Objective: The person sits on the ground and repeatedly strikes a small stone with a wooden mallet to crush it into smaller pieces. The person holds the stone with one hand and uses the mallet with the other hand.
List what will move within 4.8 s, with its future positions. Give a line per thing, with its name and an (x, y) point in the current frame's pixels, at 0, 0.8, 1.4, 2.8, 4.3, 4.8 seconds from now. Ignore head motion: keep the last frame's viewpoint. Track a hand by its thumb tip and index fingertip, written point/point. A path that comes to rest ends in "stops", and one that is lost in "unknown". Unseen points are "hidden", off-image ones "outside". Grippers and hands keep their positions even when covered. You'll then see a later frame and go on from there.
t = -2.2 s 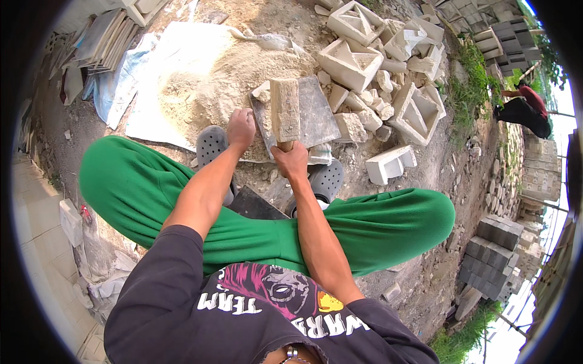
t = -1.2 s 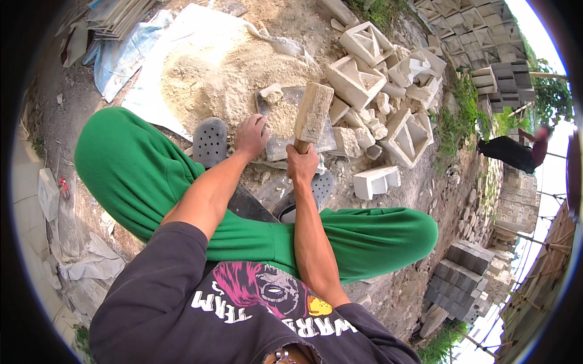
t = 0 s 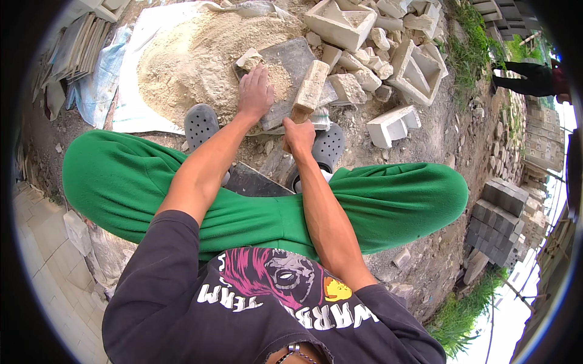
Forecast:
wooden mallet: (309, 92) (304, 88) (306, 89) (279, 75) (290, 79) (284, 80)
small cream stone chunk: (249, 59) (214, 76) stops
left hand: (271, 86)/(261, 66) (228, 81)/(214, 69) (259, 78)/(270, 64) (254, 83)/(252, 74) (247, 88)/(246, 90) (248, 87)/(247, 90)
right hand: (286, 120)/(292, 125) (280, 115)/(289, 122) (281, 117)/(291, 120) (272, 110)/(281, 106) (283, 111)/(292, 109) (277, 112)/(289, 108)

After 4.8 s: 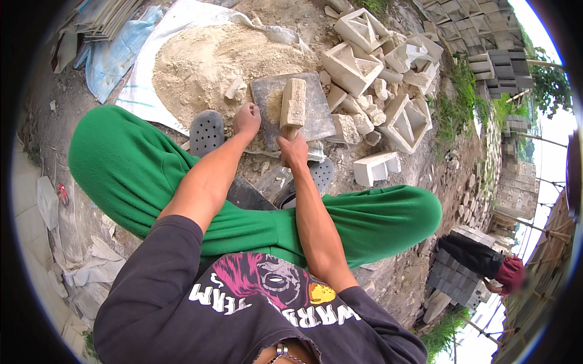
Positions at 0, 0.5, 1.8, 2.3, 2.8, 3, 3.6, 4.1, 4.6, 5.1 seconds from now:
wooden mallet: (292, 109) (290, 105) (277, 107) (322, 117) (314, 111) (318, 104) (303, 100) (280, 101) (310, 101) (323, 112)
dark gray square tile: (291, 111) (291, 111) (291, 111) (285, 105) (290, 104) (292, 103) (270, 64) (259, 62) (277, 69) (298, 116)
left hand: (257, 107)/(255, 109) (257, 108)/(254, 110) (254, 101)/(251, 97) (261, 107)/(251, 112) (262, 110)/(258, 125) (265, 108)/(261, 122) (238, 63)/(236, 77) (234, 65)/(236, 71) (257, 71)/(243, 76) (274, 121)/(257, 111)
right hand: (280, 137)/(290, 135) (280, 132)/(289, 132) (270, 139)/(279, 138) (299, 133)/(299, 143) (290, 130)/(293, 139) (292, 127)/(296, 130) (276, 122)/(284, 124) (264, 129)/(272, 130) (285, 126)/(288, 131) (294, 130)/(295, 133)

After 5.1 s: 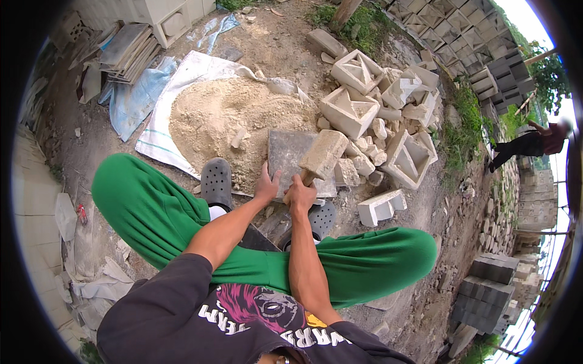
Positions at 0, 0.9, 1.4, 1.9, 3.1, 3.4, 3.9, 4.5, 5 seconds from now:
wooden mallet: (322, 157) (303, 165) (304, 160) (310, 167) (300, 156) (316, 145) (310, 145) (311, 141) (304, 143)
small cream stone chunk: (240, 138) (239, 139) (248, 138) (280, 146) (281, 154) stops
left hand: (279, 169)/(263, 159) (243, 147)/(231, 135) (254, 143)/(243, 137) (278, 146)/(277, 140) (278, 156)/(273, 154) stops
right hand: (295, 176)/(297, 179) (282, 184)/(285, 191) (283, 181)/(287, 187) (290, 186)/(295, 188) (291, 183)/(296, 187) (296, 171)/(299, 176) (294, 171)/(296, 176) (293, 168)/(295, 173) (289, 170)/(293, 174)

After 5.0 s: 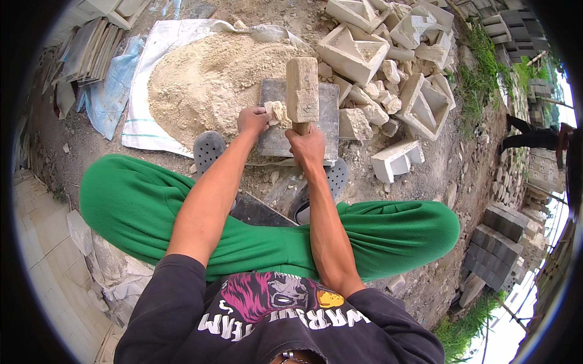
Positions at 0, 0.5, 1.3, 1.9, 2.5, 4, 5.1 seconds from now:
wooden mallet: (302, 96) (302, 103) (307, 100) (301, 102) (297, 107) (306, 99) (298, 101)

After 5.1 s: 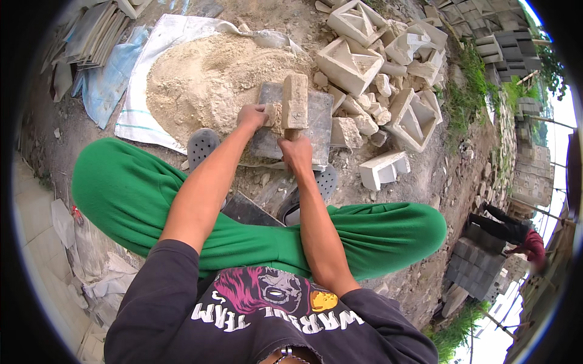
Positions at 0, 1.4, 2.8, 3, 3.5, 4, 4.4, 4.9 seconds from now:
wooden mallet: (294, 107) (311, 99) (292, 114) (300, 109) (298, 107) (293, 109) (290, 116) (291, 118)
small cream stone chunk: (272, 114) (271, 113) (271, 108) (281, 111) (272, 117) (268, 127) (269, 128) (271, 122)
left hand: (266, 116)/(266, 108) (269, 116)/(265, 109) (268, 113)/(268, 103) (271, 115)/(278, 104) (266, 129)/(266, 109) (266, 141)/(260, 120) (270, 137)/(265, 120) (269, 129)/(268, 114)
right hand: (281, 140)/(287, 144) (287, 133)/(291, 139) (283, 147)/(288, 152) (283, 143)/(289, 145) (281, 143)/(287, 146) (281, 144)/(287, 145) (282, 150)/(290, 156) (282, 151)/(289, 151)

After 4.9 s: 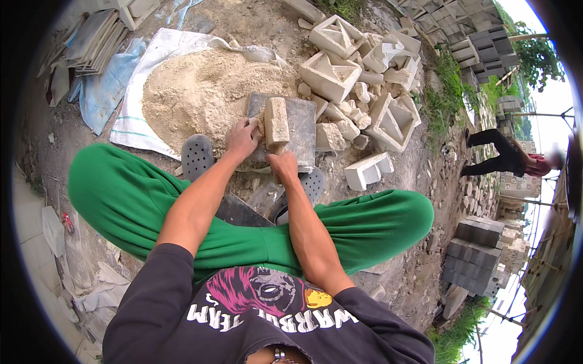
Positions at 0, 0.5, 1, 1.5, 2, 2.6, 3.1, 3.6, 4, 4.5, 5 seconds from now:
wooden mallet: (277, 126) (276, 124) (281, 118) (291, 114) (300, 107) (286, 113) (286, 108) (290, 104) (282, 106) (282, 111) (277, 113)
left hand: (257, 137)/(256, 123) (257, 132)/(258, 120) (252, 129)/(256, 120) (250, 131)/(256, 120) (252, 126)/(255, 119) (251, 126)/(253, 118) (253, 123)/(252, 119) (251, 123)/(250, 118) (249, 126)/(247, 119) (248, 129)/(249, 119) (250, 131)/(250, 119)
right hand: (271, 156)/(276, 157) (270, 152)/(275, 154) (269, 148)/(274, 150) (271, 142)/(275, 147) (276, 136)/(277, 141) (269, 140)/(273, 146) (267, 137)/(270, 143) (270, 134)/(273, 140) (269, 138)/(273, 143) (270, 144)/(273, 147) (270, 146)/(275, 148)

